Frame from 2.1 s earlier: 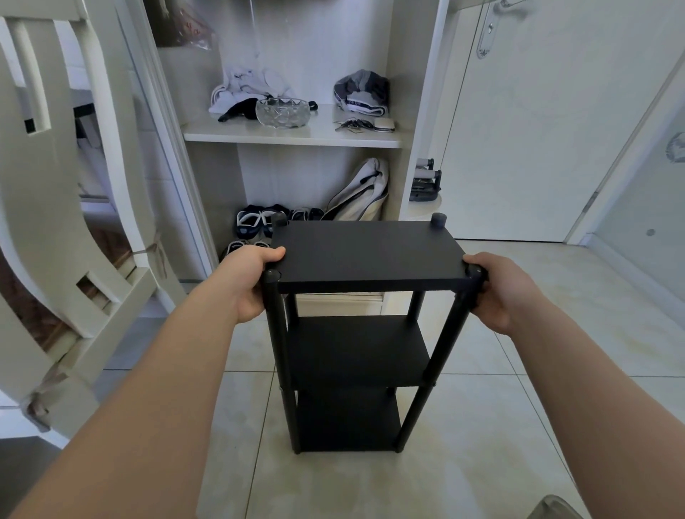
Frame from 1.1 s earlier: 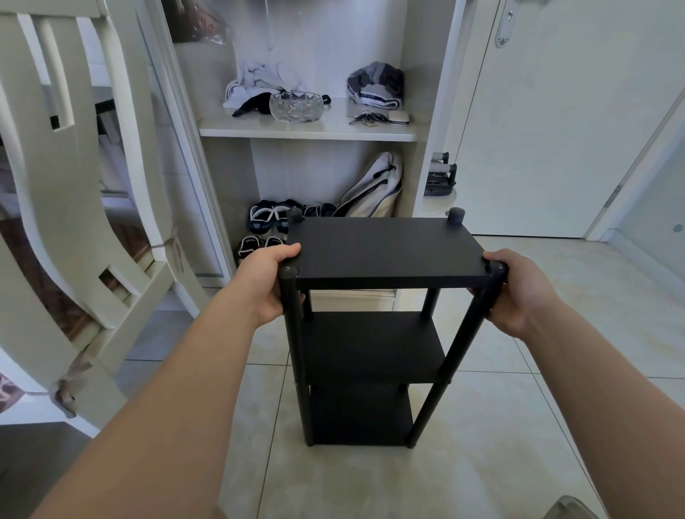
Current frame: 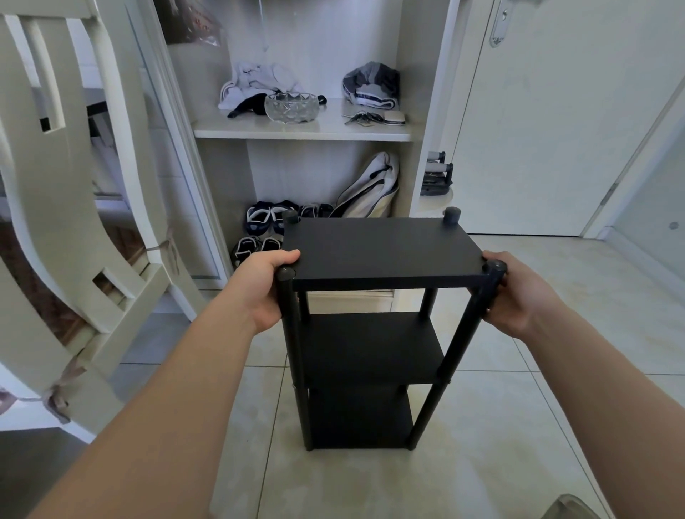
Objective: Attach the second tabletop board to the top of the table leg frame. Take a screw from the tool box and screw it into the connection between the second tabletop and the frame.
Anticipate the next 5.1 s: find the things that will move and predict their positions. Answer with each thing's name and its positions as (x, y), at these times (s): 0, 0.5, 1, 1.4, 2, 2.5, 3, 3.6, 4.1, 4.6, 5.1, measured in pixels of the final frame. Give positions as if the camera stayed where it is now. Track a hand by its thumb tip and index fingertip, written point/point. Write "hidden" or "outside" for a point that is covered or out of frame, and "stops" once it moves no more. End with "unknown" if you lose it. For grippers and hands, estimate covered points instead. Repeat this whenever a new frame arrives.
black rectangular tabletop board: (383, 250) (381, 263) (381, 266) (378, 267) (378, 265) (423, 248) (483, 306) (506, 391) (469, 389) (439, 382) (441, 378)
black four-legged frame with shelves: (371, 348) (371, 348) (371, 348) (371, 348) (370, 351) (385, 343) (361, 335) (391, 369) (357, 381) (331, 367) (328, 381)
left hand: (302, 256)/(308, 260) (299, 261)/(307, 270) (302, 264)/(304, 273) (302, 265)/(304, 274) (308, 374)/(314, 357) (359, 293)/(349, 309) (442, 318)/(426, 323) (485, 400)/(470, 391) (455, 411)/(441, 402) (428, 409)/(415, 395) (492, 463)/(495, 449)
right hand: (476, 257)/(477, 263) (474, 268)/(472, 272) (471, 272)/(470, 280) (473, 272)/(474, 281) (502, 276)/(498, 257) (533, 291)/(550, 252) (541, 360)/(554, 337) (539, 406)/(540, 401) (500, 410)/(511, 410) (483, 415)/(483, 404) (568, 493)/(557, 457)

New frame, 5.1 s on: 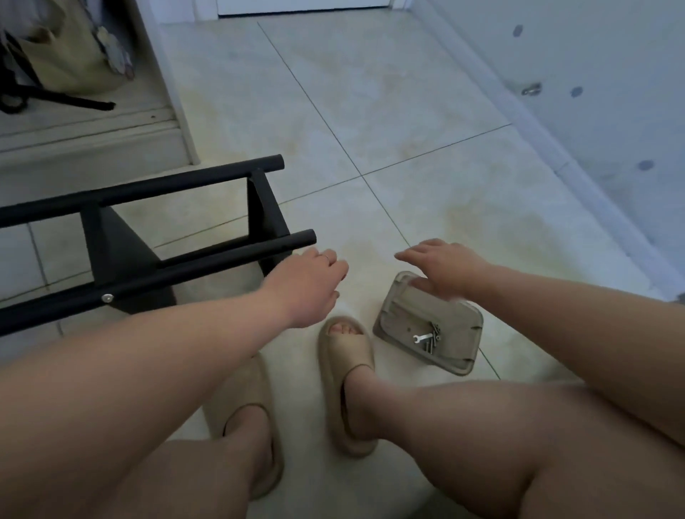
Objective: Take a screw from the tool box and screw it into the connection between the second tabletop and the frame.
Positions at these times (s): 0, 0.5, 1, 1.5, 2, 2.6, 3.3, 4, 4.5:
silver screw: hidden hidden hidden (437, 332) (387, 261) (301, 248) (291, 249) (284, 248) hidden
left hand: (339, 288)/(340, 271) (382, 333)/(392, 315) (377, 340)/(387, 335) (389, 339)/(399, 326) (318, 245)/(318, 236) (263, 215)/(255, 245) (285, 224)/(273, 246) stops
right hand: (406, 278)/(395, 250) (455, 326)/(442, 319) (434, 350)/(434, 343) (445, 333)/(441, 332) (396, 264)/(401, 261) (316, 250)/(313, 248) (305, 257)/(306, 255) (291, 254)/(295, 255) (285, 249)/(299, 234)

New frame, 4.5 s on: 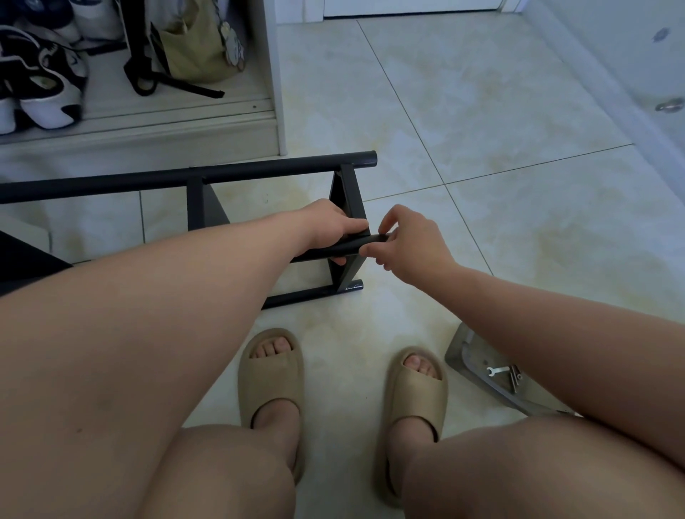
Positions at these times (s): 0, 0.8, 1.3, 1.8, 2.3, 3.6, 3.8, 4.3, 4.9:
black rectangular tabletop board: (349, 212) (345, 216) (345, 216) (345, 216) (345, 216) (346, 225) (343, 225) (350, 254) (366, 346)
black four-legged frame with shelves: (205, 212) (205, 212) (205, 212) (205, 212) (205, 212) (200, 210) (202, 214) (204, 225) (210, 317)
silver screw: hidden hidden (361, 248) (361, 248) (361, 248) (367, 248) (368, 258) (368, 282) (370, 393)
left hand: (367, 224)/(350, 240) (453, 250)/(454, 232) (498, 360)/(497, 346) (469, 368)/(466, 364) (481, 355)/(480, 345) (294, 239)/(314, 222) (273, 207)/(288, 201) (276, 266)/(293, 272) (289, 358)/(297, 355)
right hand: (364, 249)/(382, 236) (476, 307)/(467, 278) (530, 390)/(527, 389) (514, 393)/(501, 386) (512, 371)/(506, 369) (370, 246)/(368, 218) (359, 254)/(363, 232) (371, 279)/(385, 268) (371, 416)/(391, 403)

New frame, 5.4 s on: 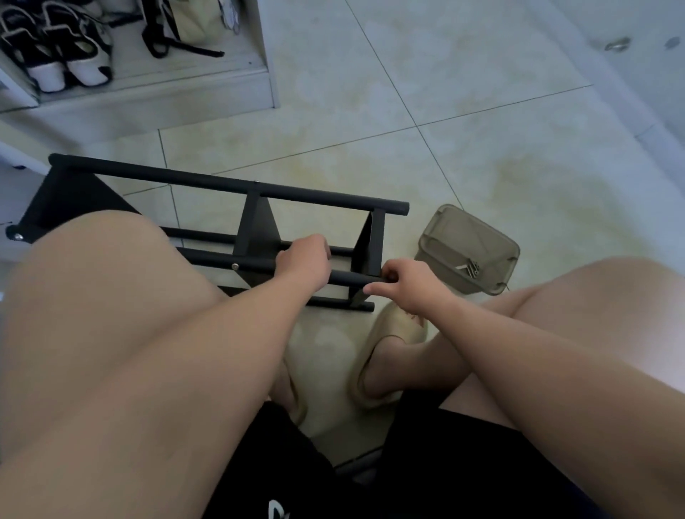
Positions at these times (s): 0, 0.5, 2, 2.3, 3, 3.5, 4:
left hand: (312, 258)/(326, 255) (312, 259)/(325, 261) (357, 265)/(365, 267) (361, 267)/(361, 271) (363, 273)/(364, 275) stops
right hand: (362, 288)/(386, 286) (362, 287)/(381, 219) (363, 287)/(361, 204) stops

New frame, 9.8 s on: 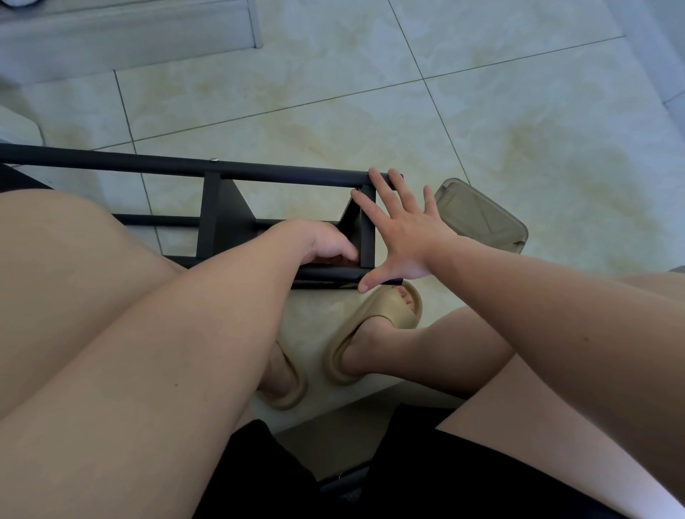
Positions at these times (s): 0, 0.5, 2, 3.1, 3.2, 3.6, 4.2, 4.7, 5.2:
left hand: (353, 263)/(352, 266) (355, 268)/(353, 275) (354, 265)/(363, 273) (352, 267)/(363, 268) (351, 266)/(364, 266) (356, 267)/(357, 273) (356, 268)/(364, 273) (352, 267)/(357, 267) (357, 269)/(363, 274)

